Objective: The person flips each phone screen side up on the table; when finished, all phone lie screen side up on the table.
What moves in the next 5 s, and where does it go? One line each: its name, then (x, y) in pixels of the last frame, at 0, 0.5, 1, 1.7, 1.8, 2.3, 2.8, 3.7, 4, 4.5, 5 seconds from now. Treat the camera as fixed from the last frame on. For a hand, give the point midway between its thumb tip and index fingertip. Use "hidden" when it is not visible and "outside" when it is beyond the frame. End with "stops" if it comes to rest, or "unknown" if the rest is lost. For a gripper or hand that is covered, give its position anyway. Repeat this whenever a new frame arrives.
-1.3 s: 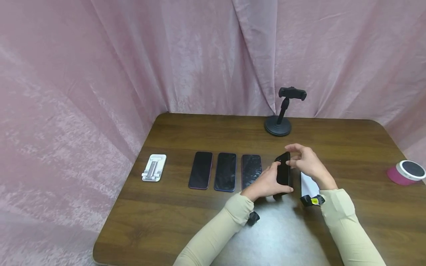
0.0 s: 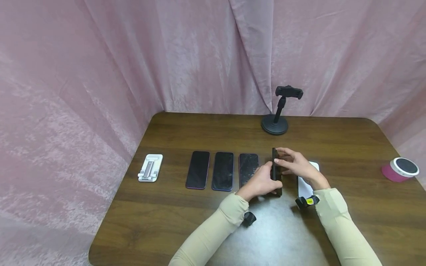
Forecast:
left hand: (276, 176) (276, 177) (274, 179) (269, 173) (270, 174) (274, 176) (274, 179) (275, 178) (280, 177) (291, 178) (302, 180)
right hand: (273, 155) (273, 156) (272, 160) (274, 162) (274, 163) (273, 163) (273, 165) (276, 159) (281, 154) (291, 152) (304, 157)

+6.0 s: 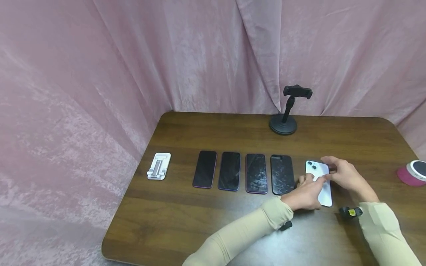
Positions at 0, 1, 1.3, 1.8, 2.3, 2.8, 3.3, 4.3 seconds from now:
white-backed phone: (318, 183) (319, 184) (320, 184) (322, 182) (323, 180) (322, 177) (316, 174) (313, 176)
left hand: (320, 194) (316, 197) (316, 197) (318, 196) (323, 193) (327, 184) (320, 182) (308, 182)
right hand: (319, 168) (323, 166) (325, 167) (329, 167) (327, 163) (325, 161) (316, 162) (308, 167)

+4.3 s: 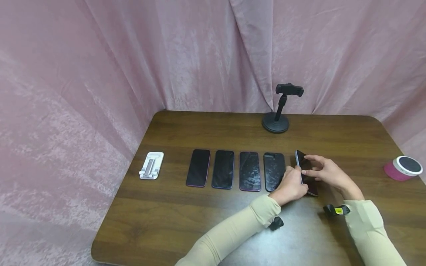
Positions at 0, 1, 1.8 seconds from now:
right hand: (300, 164) (306, 169) (306, 170)

